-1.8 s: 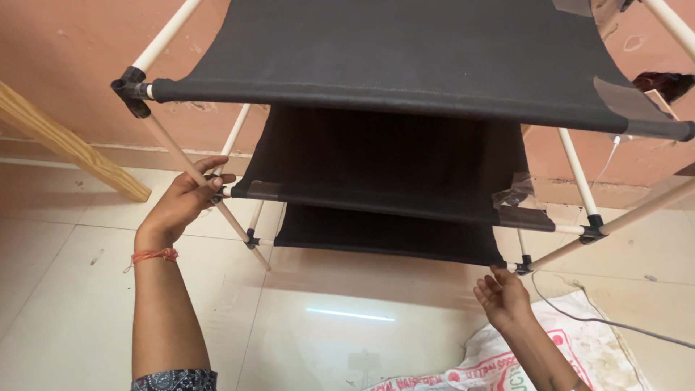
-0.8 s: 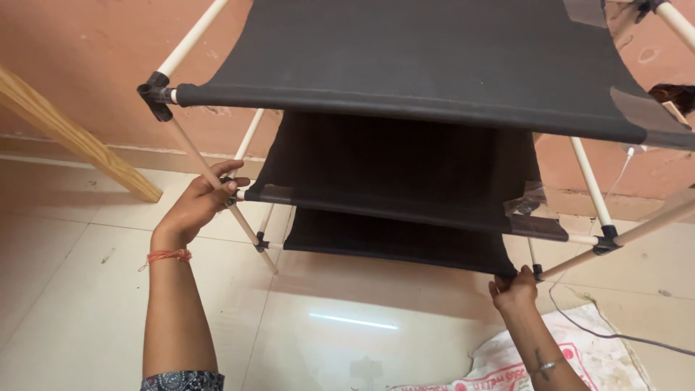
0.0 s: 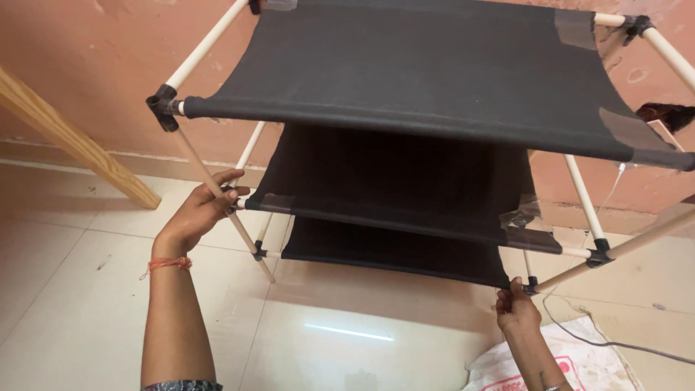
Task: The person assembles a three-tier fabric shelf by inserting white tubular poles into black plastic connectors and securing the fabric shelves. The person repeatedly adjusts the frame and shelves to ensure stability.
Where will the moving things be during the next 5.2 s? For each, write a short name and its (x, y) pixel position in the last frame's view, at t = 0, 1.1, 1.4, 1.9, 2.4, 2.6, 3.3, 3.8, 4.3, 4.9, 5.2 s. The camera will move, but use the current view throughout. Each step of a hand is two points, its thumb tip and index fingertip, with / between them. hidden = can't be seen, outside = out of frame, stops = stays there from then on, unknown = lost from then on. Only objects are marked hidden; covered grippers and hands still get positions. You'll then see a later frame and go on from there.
three-tier black fabric shelf with white poles: (404, 161) (403, 160) (402, 159) (402, 161) (401, 150) (401, 147) (400, 157) stops
left hand: (237, 192)/(242, 175) (236, 191)/(241, 174) (236, 191)/(241, 174) (237, 191)/(243, 174) (234, 203)/(232, 195) (257, 254)/(241, 236) (275, 251)/(277, 252) (271, 255)/(272, 257) (272, 254)/(275, 254) (275, 254)/(277, 249) (274, 256)/(276, 257)

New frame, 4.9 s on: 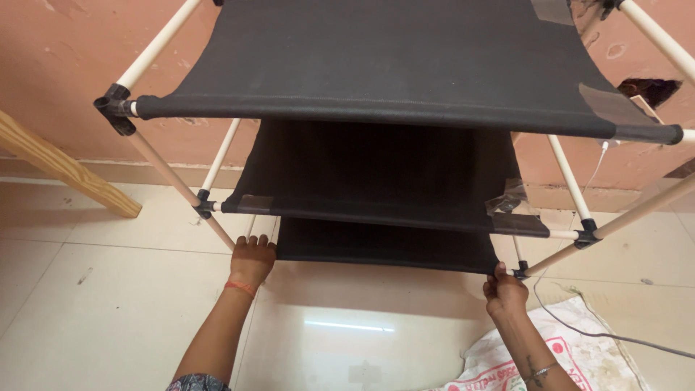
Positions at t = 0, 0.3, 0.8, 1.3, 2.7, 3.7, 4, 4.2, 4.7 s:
left hand: (263, 257)/(265, 252) (262, 259)/(264, 260) (262, 256)/(264, 257) (261, 261)/(266, 260) (263, 256)/(266, 256) (264, 256)/(267, 254) (265, 255)/(268, 255) (268, 253)/(271, 248) (280, 259)/(284, 240)
right hand: (499, 262)/(496, 268) (499, 262)/(497, 269) (499, 262)/(498, 270) (500, 263)/(498, 271) (466, 283)/(484, 251) (473, 280)/(482, 255) (468, 281)/(481, 254) (468, 280)/(481, 254) (473, 279)/(482, 256)

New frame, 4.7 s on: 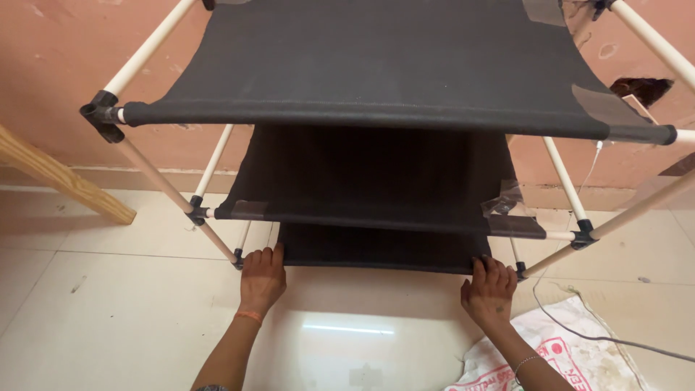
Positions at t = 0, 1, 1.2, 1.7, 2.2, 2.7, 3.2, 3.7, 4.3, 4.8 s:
left hand: (275, 265)/(278, 245) (281, 263)/(277, 247) (267, 262)/(276, 241) (270, 264)/(271, 244) (267, 269)/(272, 244) (199, 218)/(180, 197) (202, 205)/(213, 201) (203, 207)/(206, 204) (195, 203)/(202, 198) (196, 201)/(204, 195)
right hand: (469, 281)/(477, 258) (473, 272)/(474, 257) (477, 273)/(475, 257) (480, 266)/(482, 248) (478, 274)/(483, 248) (541, 260)/(558, 260) (577, 231)/(579, 218) (575, 230)/(578, 231) (590, 216)/(575, 220) (581, 225)/(573, 229)

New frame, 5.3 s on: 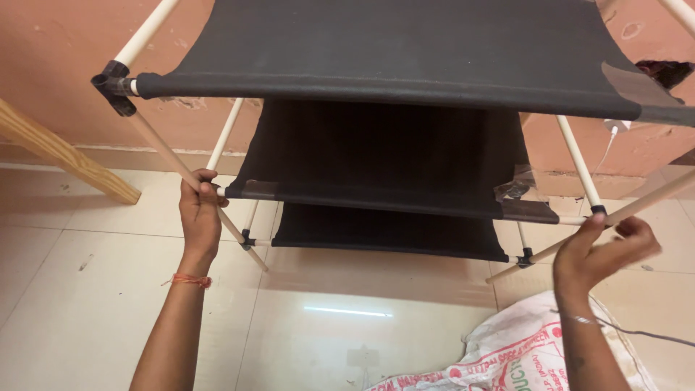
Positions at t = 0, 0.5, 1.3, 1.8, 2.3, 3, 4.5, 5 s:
three-tier black fabric shelf with white poles: (390, 136) (390, 137) (388, 135) (397, 133) (392, 135) (390, 134) (404, 141) (406, 141)
left hand: (206, 181)/(214, 177) (207, 182)/(214, 177) (203, 183)/(210, 161) (213, 181)/(223, 161) (215, 185)/(226, 178) (213, 182)/(223, 173) (250, 233)/(258, 229) (250, 233)/(259, 231)
right hand: (597, 217)/(620, 225) (272, 217)/(262, 196) (221, 196)/(228, 193) (233, 195)/(232, 203) (227, 203)/(239, 200) (216, 191)/(223, 188) (267, 244)/(269, 242) (266, 248)/(271, 250)

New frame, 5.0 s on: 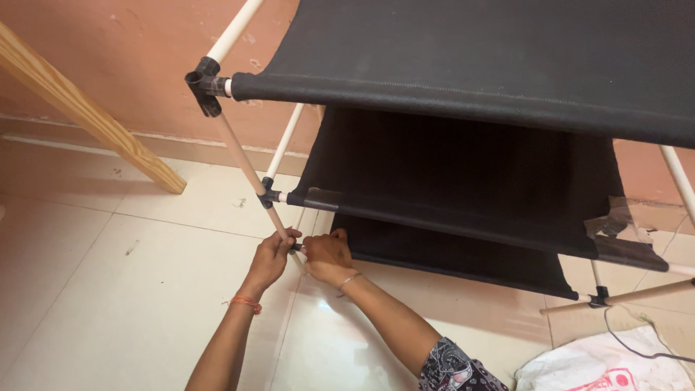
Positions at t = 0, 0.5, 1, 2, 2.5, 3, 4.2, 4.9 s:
three-tier black fabric shelf with white poles: (464, 154) (467, 152) (467, 150) (468, 151) (464, 153) (459, 141) (449, 153) (436, 159)
left hand: (291, 238)/(300, 236) (292, 238)/(300, 235) (292, 237)/(299, 237) (293, 235)/(299, 235) (293, 236)/(299, 235) (297, 234)/(275, 223) (562, 307)/(571, 299) (579, 296)/(584, 288)
right hand: (306, 255)/(311, 258) (311, 254)/(313, 250) (309, 254)/(312, 254) (308, 253)/(309, 248) (308, 253)/(310, 253) (382, 290)/(377, 265) (610, 275)/(592, 270) (600, 273)/(584, 271)

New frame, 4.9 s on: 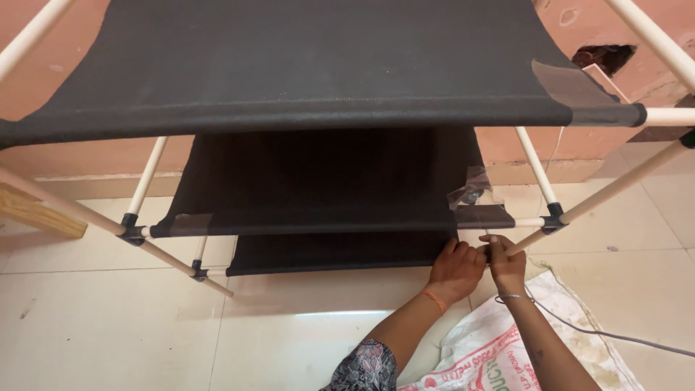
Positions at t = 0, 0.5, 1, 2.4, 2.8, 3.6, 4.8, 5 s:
left hand: (477, 264)/(481, 256) (473, 270)/(479, 268) (496, 271)/(495, 267) (533, 231)/(536, 227) (533, 238)/(530, 233) (539, 233)/(538, 229) (546, 240)/(548, 232) (614, 227)/(630, 201)
right hand: (493, 239)/(482, 239) (493, 238)/(482, 238) (532, 233)/(562, 213) (564, 189)/(542, 186) (554, 195)/(541, 188) (568, 188)/(540, 190) (567, 196)/(576, 175) (630, 183)/(655, 156)

